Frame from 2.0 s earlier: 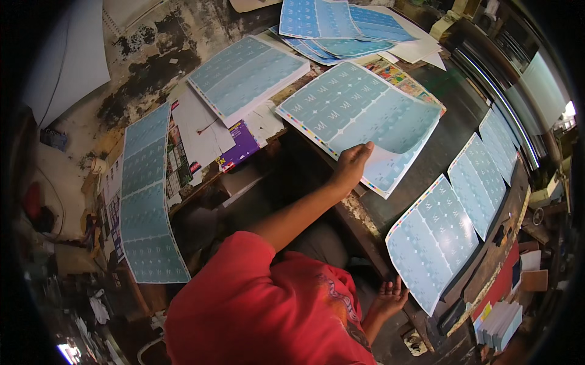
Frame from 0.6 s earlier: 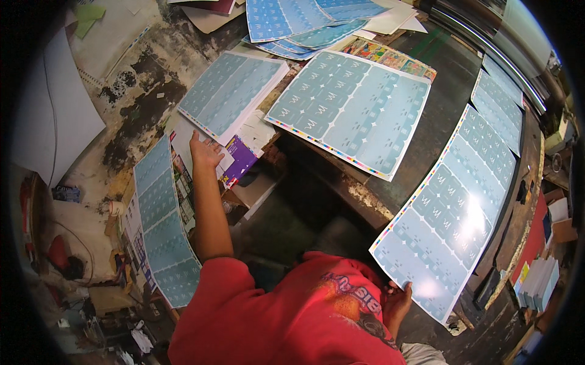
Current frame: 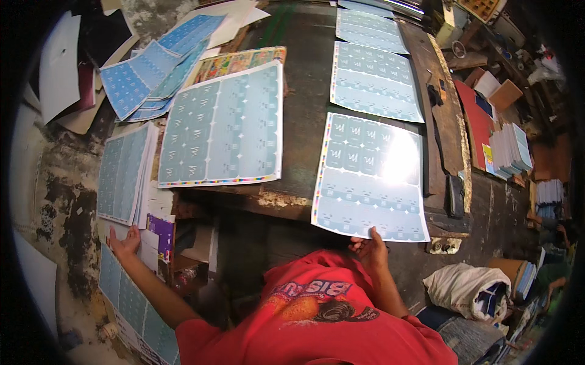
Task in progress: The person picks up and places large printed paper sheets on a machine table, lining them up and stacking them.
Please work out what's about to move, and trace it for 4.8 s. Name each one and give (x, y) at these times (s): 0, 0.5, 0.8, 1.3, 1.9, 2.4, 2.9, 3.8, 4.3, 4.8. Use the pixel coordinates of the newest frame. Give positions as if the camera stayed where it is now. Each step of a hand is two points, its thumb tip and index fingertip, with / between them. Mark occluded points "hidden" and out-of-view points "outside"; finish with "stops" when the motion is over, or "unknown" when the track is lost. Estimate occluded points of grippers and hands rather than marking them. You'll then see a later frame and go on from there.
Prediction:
blue-green printed sheet: (370, 178) (369, 151) (474, 27) stops
bunch of blue-green printed sheets: (125, 175) (117, 172) (128, 184) (149, 174) (227, 121) (222, 133) hidden hidden hidden hidden
blue-green printed sheet: hidden hidden hidden hidden hidden hidden (331, 121) (378, 101) (370, 19) (370, 19)
blue-green printed sheet: hidden hidden hidden hidden hidden hidden (219, 136) (219, 136) (353, 140) (388, 169)
left hand: (110, 224)/(130, 227) (117, 203)/(118, 202) (144, 220)/(146, 216) (156, 227)/(155, 220) (230, 180)/(231, 182) (291, 203)/(277, 171) (308, 208)/(304, 176) (276, 177)/(274, 167) (307, 216)/(313, 203) (286, 188)/(278, 164)
right hand: (376, 228)/(359, 231) (386, 196)/(376, 194) (299, 197)/(287, 181) (171, 164)/(168, 157) (274, 117)/(275, 120) (346, 149)/(342, 157) (352, 168)/(344, 172) (375, 130)/(361, 133) (352, 173)/(341, 174) (368, 202)/(356, 204)

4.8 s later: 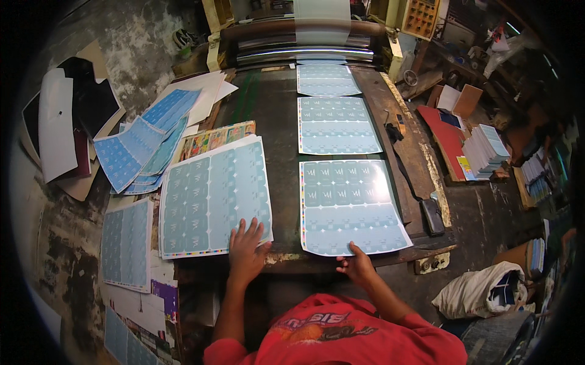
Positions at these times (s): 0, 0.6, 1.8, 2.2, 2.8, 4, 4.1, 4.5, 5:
blue-green printed sheet: (349, 206) (347, 171) (311, 83) stops
blue-green printed sheet: (215, 201) (215, 201) (349, 220) (339, 193) (314, 134) stops
blue-green printed sheet: hidden hidden (216, 199) (210, 201) (306, 212) (338, 218) (337, 213) (336, 200) (323, 142)
bunch of blue-green printed sheets: (127, 245) (127, 245) (127, 245) (127, 245) (127, 245) (135, 243) (155, 234) (207, 212) hidden
left hand: (270, 244)/(261, 226) (263, 235)/(260, 225) (267, 239)/(262, 226) (245, 229)/(250, 223) (276, 269)/(262, 251) (145, 249)/(142, 246) (178, 235)/(181, 228) (275, 231)/(264, 221) (233, 225)/(244, 223)
right hand: (351, 243)/(342, 248) (353, 202)/(339, 209) (354, 264)/(341, 271) (364, 232)/(349, 237) (356, 237)/(349, 239) (356, 257)/(343, 266) (362, 250)/(348, 258) (366, 222)/(356, 228) (367, 217)/(362, 215)

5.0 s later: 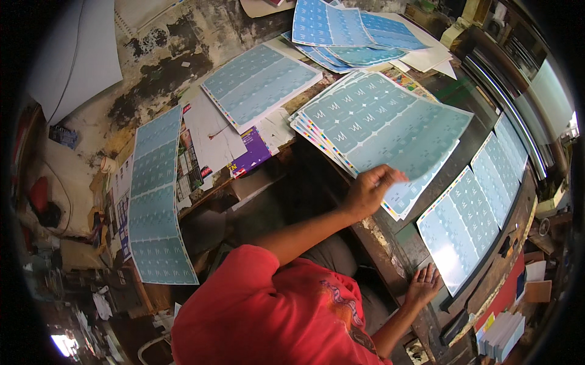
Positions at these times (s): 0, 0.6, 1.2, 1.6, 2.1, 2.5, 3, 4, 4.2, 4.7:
blue-green printed sheet: (384, 135) (437, 261) (436, 256) (483, 213) stops
blue-green printed sheet: hidden (381, 136) (381, 136) (379, 136) (441, 234) (427, 258) (442, 271) (503, 246) stops
blue-green printed sheet: hidden hidden hidden hidden (379, 135) (379, 135) (379, 135) (420, 163) (440, 198) (433, 264)
left hand: (398, 176)/(402, 182) (392, 232)/(409, 196) (399, 203)/(401, 189) (407, 200)/(407, 198) (369, 175)/(374, 152) (280, 121)/(259, 99) (257, 107)/(252, 103) (393, 218)/(398, 209) (400, 251)/(406, 241) (393, 285)/(407, 275)
right hand: (442, 276)/(437, 269) (409, 288)/(400, 283) (414, 299)/(404, 289) (428, 292)/(420, 282) (427, 288)/(421, 282) (401, 300)/(392, 295) (386, 302)/(375, 295) (423, 284)/(417, 272) (428, 284)/(421, 262) (389, 295)/(379, 292)

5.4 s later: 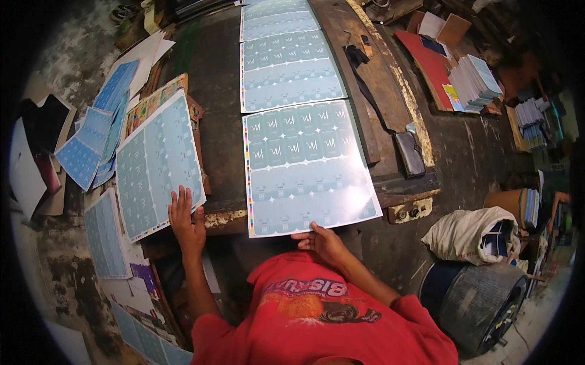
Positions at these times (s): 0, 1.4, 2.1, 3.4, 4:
blue-green printed sheet: (309, 169) (279, 98) (161, 33) stops
blue-green printed sheet: (158, 169) (158, 169) (226, 154) (117, 102) (117, 102)
blue-green printed sheet: hidden hidden (137, 186) (171, 166) (296, 197)
left hand: (203, 208)/(188, 189) (205, 198)/(196, 186) (237, 229)/(236, 211) (229, 221)/(231, 210) (210, 205)/(197, 189)
right hand: (314, 222)/(299, 230) (286, 152)/(281, 131) (279, 172)/(274, 176) (317, 175)/(303, 172) (319, 243)/(310, 245)

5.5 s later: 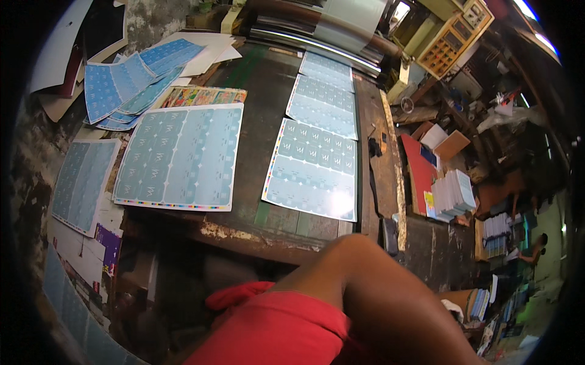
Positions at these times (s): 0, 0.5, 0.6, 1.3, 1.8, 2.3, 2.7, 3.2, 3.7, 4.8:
blue-green printed sheet: (313, 169) (313, 169) (313, 169) (320, 124) (348, 67) stops
blue-green printed sheet: (181, 157) (181, 157) (181, 157) (181, 157) (279, 163) (322, 177) (330, 167) (322, 161) (319, 200) (331, 138)
blue-green printed sheet: hidden hidden hidden hidden hidden (341, 157) (351, 116) (338, 79) stops
blue-green printed sheet: hidden hidden hidden hidden (187, 148) (187, 148) (187, 148) (187, 148) (187, 148) (286, 187)
left hand: outside outside (450, 362)/(460, 342) (220, 205)/(217, 193) (258, 229)/(262, 225) (280, 184)/(285, 195) (285, 176)/(289, 184) (284, 177)/(283, 186) (237, 221)/(223, 180) (253, 252)/(255, 229)
right hand: outside (189, 343)/(165, 329) (200, 298)/(181, 285) (328, 139)/(340, 139) (305, 201)/(295, 202) (303, 239)/(292, 242) (320, 190)/(312, 185) (298, 203)/(293, 197) (302, 244)/(287, 248) (305, 226)/(295, 227)

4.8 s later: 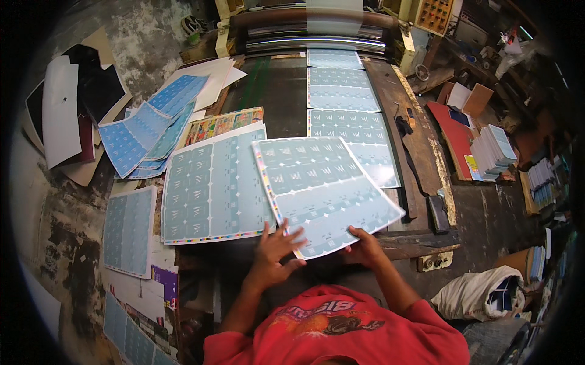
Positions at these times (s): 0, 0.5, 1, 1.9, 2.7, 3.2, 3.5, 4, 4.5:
blue-green printed sheet: (324, 193) (359, 219) (351, 193) (338, 135) stops
blue-green printed sheet: (215, 190) (215, 190) (215, 190) (351, 208) (358, 218) (349, 193) (337, 177) (337, 177) (347, 139)
left hand: (306, 263)/(304, 241) (266, 223)/(263, 213) (269, 222)/(266, 214) (284, 225)/(269, 205) (276, 226)/(262, 211) (268, 220)/(263, 211) (255, 217)/(253, 209) (262, 217)/(260, 216) (274, 227)/(266, 220)
right hand: (353, 226)/(343, 228) (360, 263)/(348, 266) (374, 230)/(354, 239) (368, 245)/(360, 246) (370, 261)/(359, 266) (379, 243)/(368, 245) (342, 202)/(331, 198) (212, 152)/(216, 128) (326, 172)/(326, 157)

